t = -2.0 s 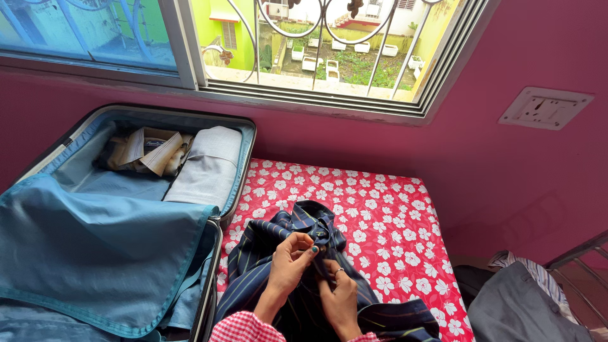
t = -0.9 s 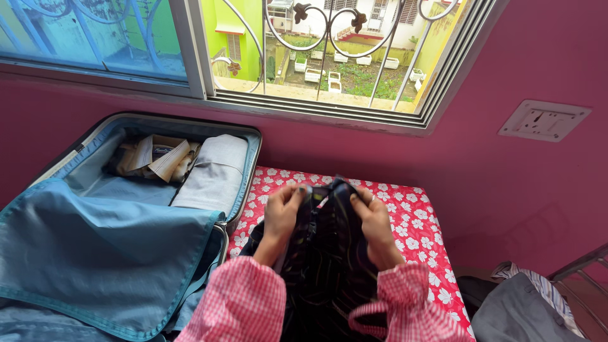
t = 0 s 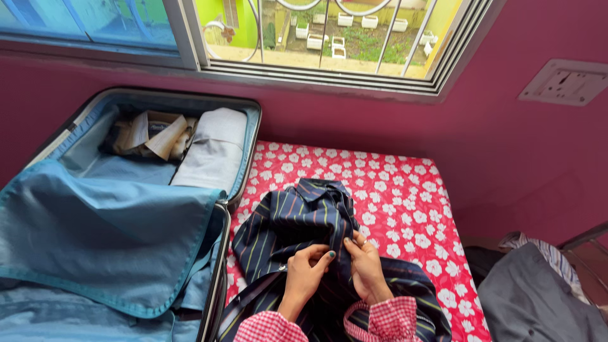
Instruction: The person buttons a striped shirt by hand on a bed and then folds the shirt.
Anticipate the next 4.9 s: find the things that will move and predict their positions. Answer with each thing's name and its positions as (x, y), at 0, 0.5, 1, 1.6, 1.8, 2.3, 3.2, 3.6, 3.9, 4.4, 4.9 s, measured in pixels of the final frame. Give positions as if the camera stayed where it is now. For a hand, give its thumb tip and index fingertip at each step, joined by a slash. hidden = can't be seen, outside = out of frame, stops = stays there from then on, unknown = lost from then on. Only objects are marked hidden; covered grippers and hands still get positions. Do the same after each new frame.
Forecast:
left hand: (331, 254)/(328, 247) (320, 250)/(317, 247) (323, 255)/(321, 252) (321, 253)/(321, 250) (324, 255)/(324, 253) (320, 253)/(321, 249) (319, 255)/(321, 247) (321, 254)/(319, 249) (318, 253)/(320, 249) (316, 244)/(315, 239) (317, 246)/(303, 231)
right hand: (347, 239)/(342, 231) (331, 259)/(327, 256) (329, 254)/(336, 256) (330, 254)/(333, 257) (331, 251)/(330, 254) (330, 253)/(331, 259) (330, 256)/(331, 250) (326, 257)/(328, 249) (328, 253)/(325, 249) (328, 254)/(323, 256) (364, 228)/(353, 220)

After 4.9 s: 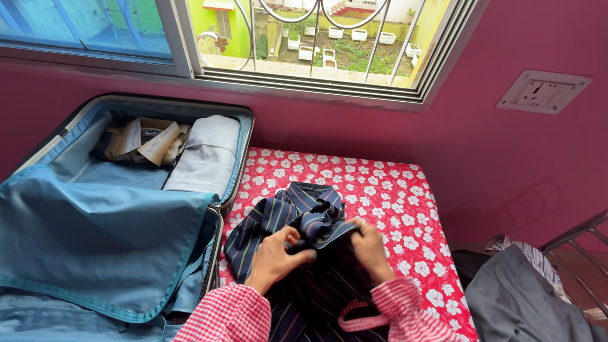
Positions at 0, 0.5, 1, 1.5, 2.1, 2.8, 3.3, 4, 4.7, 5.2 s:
navy striped shirt: (313, 264) (333, 239) (338, 235) (326, 237) (328, 234) (328, 240) (330, 247) stops
left hand: (308, 252)/(295, 237) (252, 171)/(261, 160) (272, 155)/(274, 144) (308, 300)/(297, 289) (311, 256)/(319, 233) (318, 263)/(319, 248) (321, 267)/(323, 257) (322, 261)/(322, 257) (323, 262)/(324, 261) (322, 263)/(324, 261)
right hand: (355, 233)/(344, 225) (416, 148)/(408, 138) (419, 162)/(413, 152) (361, 278)/(361, 266) (341, 262)/(345, 250) (324, 281)/(327, 269) (335, 265)/(330, 262) (332, 265)/(333, 269) (331, 268)/(337, 271) (332, 268)/(332, 266)

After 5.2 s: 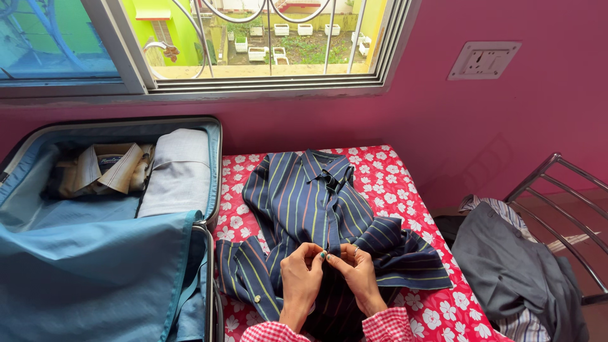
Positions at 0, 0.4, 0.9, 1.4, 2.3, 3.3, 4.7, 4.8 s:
navy striped shirt: (323, 236) (322, 236) (321, 233) (319, 231) (332, 229) stops
left hand: (319, 252)/(320, 251) (319, 249)/(318, 248) (322, 246)/(324, 239) (321, 239)/(318, 237) (338, 240)/(334, 238) (338, 245)/(336, 244) (255, 202)/(257, 193) (224, 174)/(224, 166)
right hand: (329, 256)/(328, 254) (337, 256)/(325, 251) (332, 248)/(333, 242) (326, 243)/(327, 238) (350, 243)/(349, 237) (354, 248)/(353, 243) (380, 156)/(373, 163) (379, 175)/(374, 183)

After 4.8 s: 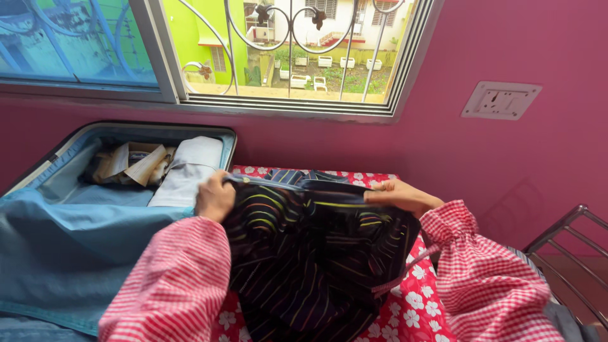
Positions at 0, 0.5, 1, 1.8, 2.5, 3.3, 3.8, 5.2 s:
navy striped shirt: (318, 247) (317, 227) (313, 246) (311, 239) (313, 238) (307, 237) (309, 242) (318, 247)
left hand: (227, 180)/(229, 173) (179, 139)/(172, 139) (284, 286)/(289, 266) (308, 237)/(302, 225) (304, 236)/(303, 236) (308, 242)/(307, 242) (311, 243)/(309, 239) (285, 204)/(282, 190)
right hand: (367, 198)/(363, 205) (430, 145)/(420, 152) (352, 238)/(347, 214) (323, 243)/(325, 238) (326, 232)/(323, 237) (325, 243)/(315, 244) (317, 245)/(320, 241) (332, 247)/(334, 243)

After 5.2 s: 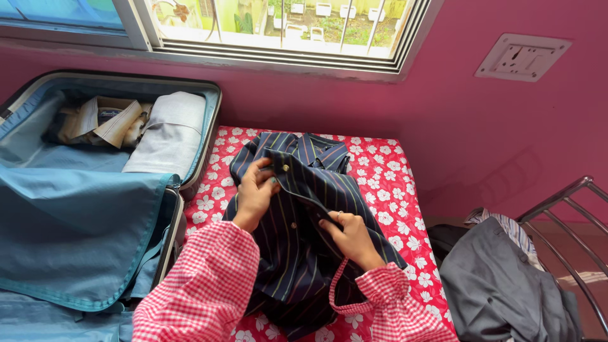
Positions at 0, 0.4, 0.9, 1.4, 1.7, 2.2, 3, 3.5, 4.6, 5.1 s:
navy striped shirt: (306, 223) (302, 223) (298, 221) (295, 222) (296, 222) (297, 223) (297, 223) (298, 223) (299, 208) (296, 198)
left hand: (272, 176)/(268, 161) (296, 234)/(273, 215) (302, 236)/(278, 212) (296, 231)/(294, 223) (299, 227)/(299, 222) (298, 228)/(299, 222) (300, 228)/(299, 223) (299, 220)/(301, 215) (289, 225)/(296, 215) (300, 201)/(306, 192)
right hand: (322, 224)/(324, 219) (326, 216)/(329, 210) (318, 217)/(312, 215) (316, 219)/(312, 221) (311, 225)/(307, 223) (310, 230)/(306, 228) (303, 231)/(306, 226) (313, 221)/(308, 223) (330, 178)/(332, 171) (319, 165)/(322, 167)

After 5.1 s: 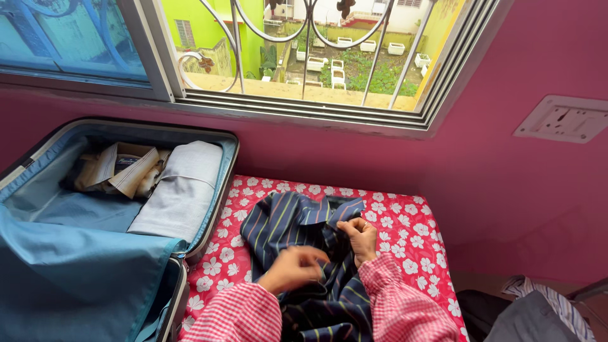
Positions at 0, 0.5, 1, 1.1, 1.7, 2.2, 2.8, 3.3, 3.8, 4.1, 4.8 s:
navy striped shirt: (313, 261) (327, 291) outside outside outside outside hidden hidden hidden hidden hidden
left hand: (318, 274)/(325, 263) (307, 250)/(294, 204) (278, 231)/(283, 229) (282, 246)/(289, 243) outside outside unknown
right hand: (340, 224)/(343, 227) (355, 281)/(378, 273) (359, 272)/(366, 234) (345, 289)/(353, 235) outside/(363, 333) unknown

